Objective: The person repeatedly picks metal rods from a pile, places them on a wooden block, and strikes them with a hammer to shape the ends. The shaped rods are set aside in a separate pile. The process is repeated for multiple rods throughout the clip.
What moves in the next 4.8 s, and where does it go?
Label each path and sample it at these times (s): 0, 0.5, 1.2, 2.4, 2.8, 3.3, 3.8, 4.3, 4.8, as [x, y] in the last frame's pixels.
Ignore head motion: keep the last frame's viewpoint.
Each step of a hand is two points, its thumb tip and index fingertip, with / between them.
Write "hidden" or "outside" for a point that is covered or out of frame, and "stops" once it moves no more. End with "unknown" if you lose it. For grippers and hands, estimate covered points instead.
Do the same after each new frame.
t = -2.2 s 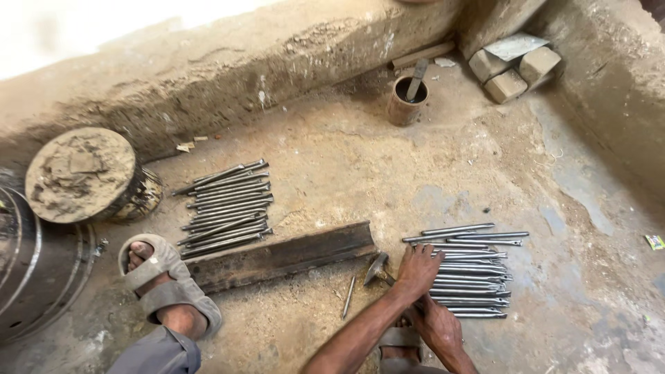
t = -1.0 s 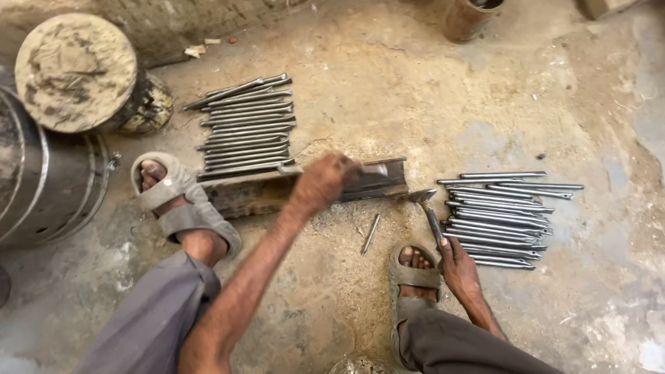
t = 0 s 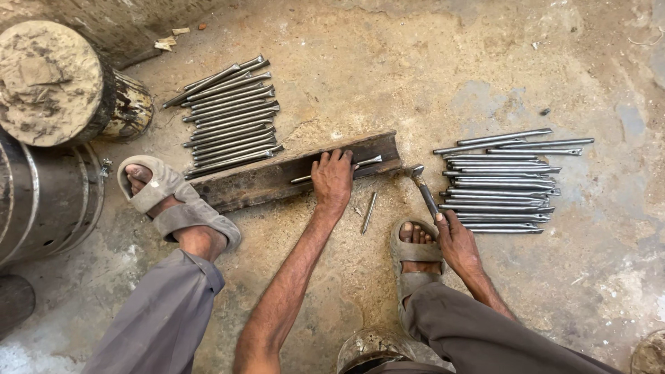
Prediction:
short metal punch: [369, 212] [371, 207] [367, 149] [307, 169] [305, 167] [309, 166] [314, 165] [367, 151] [372, 157]
left hand: [355, 169]/[347, 152] [372, 218]/[359, 198] [365, 157]/[361, 141] [313, 177]/[301, 169] [313, 179]/[302, 169] [318, 177]/[304, 167] [319, 171]/[309, 167] [366, 156]/[366, 145] [367, 164]/[368, 149]

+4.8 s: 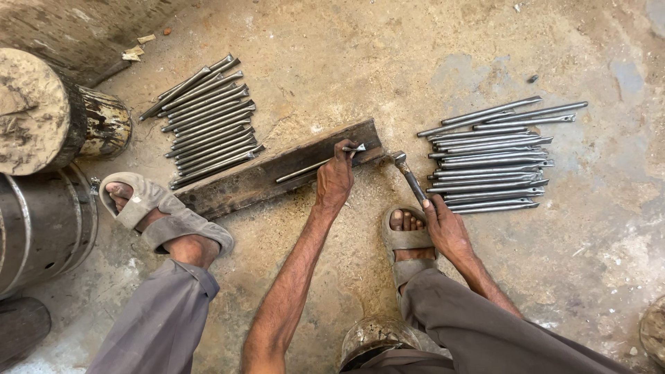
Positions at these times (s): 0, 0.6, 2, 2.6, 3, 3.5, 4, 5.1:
hammer: [408, 176] [409, 176] [427, 158] [437, 201] [432, 187] [398, 165] [416, 159] [422, 174]
short metal punch: [349, 149] [350, 149] [363, 149] [365, 148] [363, 148] [362, 145] [361, 147] [349, 138]
left hand: [348, 155]/[346, 140] [348, 154]/[344, 136] [350, 158]/[361, 139] [350, 156]/[361, 134] [349, 159]/[360, 136] [349, 154]/[363, 133] [351, 152]/[356, 132] [348, 150]/[337, 131]
right hand: [426, 203]/[429, 201] [426, 203]/[429, 202] [443, 208]/[437, 214] [427, 212]/[421, 200] [427, 209]/[421, 201] [427, 202]/[426, 206] [435, 200]/[428, 212] [438, 213]/[427, 232]

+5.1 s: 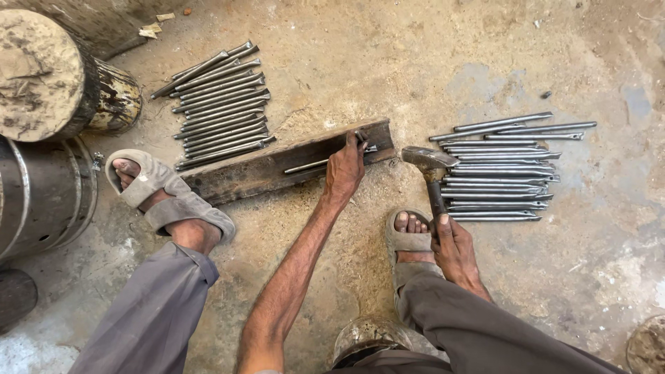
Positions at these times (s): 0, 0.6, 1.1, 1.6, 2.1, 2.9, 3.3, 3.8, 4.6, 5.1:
hammer: [432, 179] [432, 181] [413, 189] [462, 224] [397, 183] [437, 190] [429, 189] [402, 177] [394, 173] [392, 175]
short metal punch: [361, 137] [371, 151] [371, 150] [373, 148] [367, 150] [363, 200] stops
steel rod with flattened end: [329, 161] [329, 161] [329, 161] [329, 161] [329, 161] [331, 159] [355, 169] [351, 177] stops
left hand: [359, 149]/[350, 129] [370, 157]/[372, 149] [366, 160]/[372, 148] [364, 159]/[371, 146] [364, 154]/[368, 142] [324, 175]/[313, 157] [334, 185]/[330, 174] [334, 195]/[333, 191] stops
right hand: [446, 217]/[432, 236] [444, 219]/[430, 236] [430, 220]/[423, 232] [434, 224]/[428, 220] [418, 210]/[417, 208] [448, 225]/[437, 240] [442, 220]/[434, 233] [419, 204]/[421, 212] [417, 201]/[417, 210] [414, 199]/[419, 206]

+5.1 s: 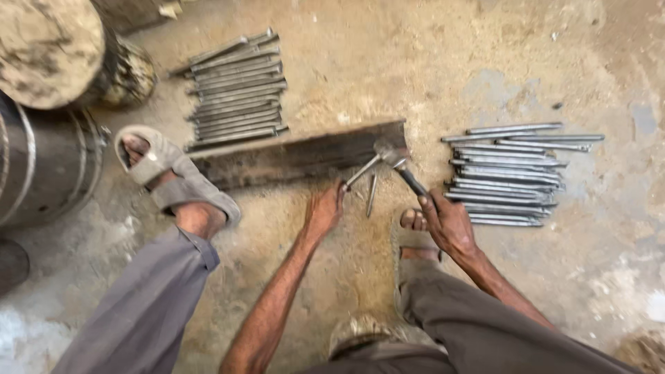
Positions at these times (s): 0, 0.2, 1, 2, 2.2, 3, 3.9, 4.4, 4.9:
hammer: [403, 171] [422, 180] [411, 179] [412, 180] [419, 175] [431, 184] [419, 178] [424, 186] [422, 185]
steel rod with flattened end: [357, 175] [363, 173] [360, 173] [361, 172] [364, 171] [386, 167] [495, 167] hidden hidden
left hand: [344, 188]/[341, 179] [343, 191]/[341, 182] [346, 187]/[342, 184] [346, 187]/[342, 182] [346, 191]/[343, 181] [366, 183]/[374, 199] [489, 185]/[498, 164] [247, 114]/[239, 84] [245, 110]/[235, 89]
right hand: [424, 197]/[427, 204] [429, 202]/[426, 206] [427, 203]/[426, 214] [425, 200]/[425, 208] [432, 203]/[430, 211] [444, 213]/[444, 219] [438, 220]/[442, 218] [439, 213]/[444, 212] [436, 214]/[443, 215]

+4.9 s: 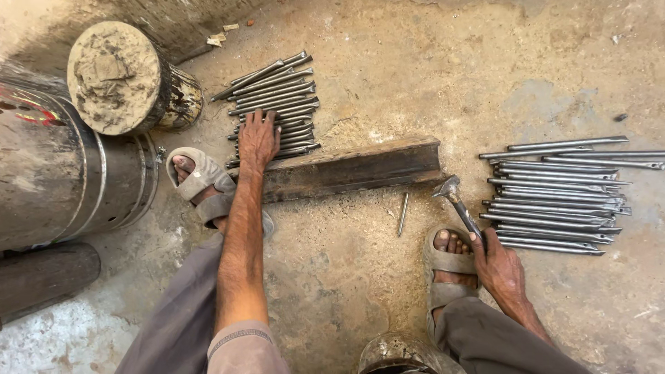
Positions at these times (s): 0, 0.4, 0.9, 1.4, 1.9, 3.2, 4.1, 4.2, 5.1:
short metal punch: [403, 213] [403, 213] [403, 213] [403, 213] [403, 213] [403, 213] [403, 213] [403, 213] [401, 184]
steel rod with flattened end: hidden hidden [276, 110] [275, 112] [372, 154] [382, 176] stops
left hand: [280, 130]/[271, 112] [283, 124]/[274, 105] [314, 115]/[313, 100] [305, 100]/[308, 80] [406, 154]/[411, 154] [386, 179]/[376, 164] [387, 178]/[368, 164] [390, 181]/[376, 174] [408, 194]/[409, 187]

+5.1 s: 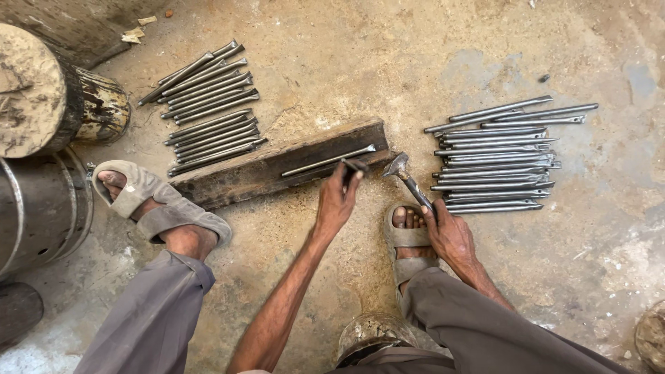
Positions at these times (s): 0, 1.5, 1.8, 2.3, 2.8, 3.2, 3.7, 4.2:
hammer: [409, 182] [410, 183] [410, 185] [410, 183] [415, 176] [420, 172] [409, 176] [404, 171]
short metal punch: [351, 166] [359, 146] [359, 147] [366, 151] [371, 150] [373, 147] [373, 147] [365, 149]
left hand: [360, 176]/[360, 168] [359, 152]/[353, 132] [359, 153]/[351, 132] [357, 158]/[363, 141] [356, 154]/[371, 138] stops
right hand: [426, 210]/[434, 209] [426, 211]/[433, 211] [426, 211]/[433, 210] [424, 211]/[433, 209] [431, 206]/[430, 210] [438, 211]/[434, 218] [432, 212]/[433, 207] [435, 214]/[431, 224]

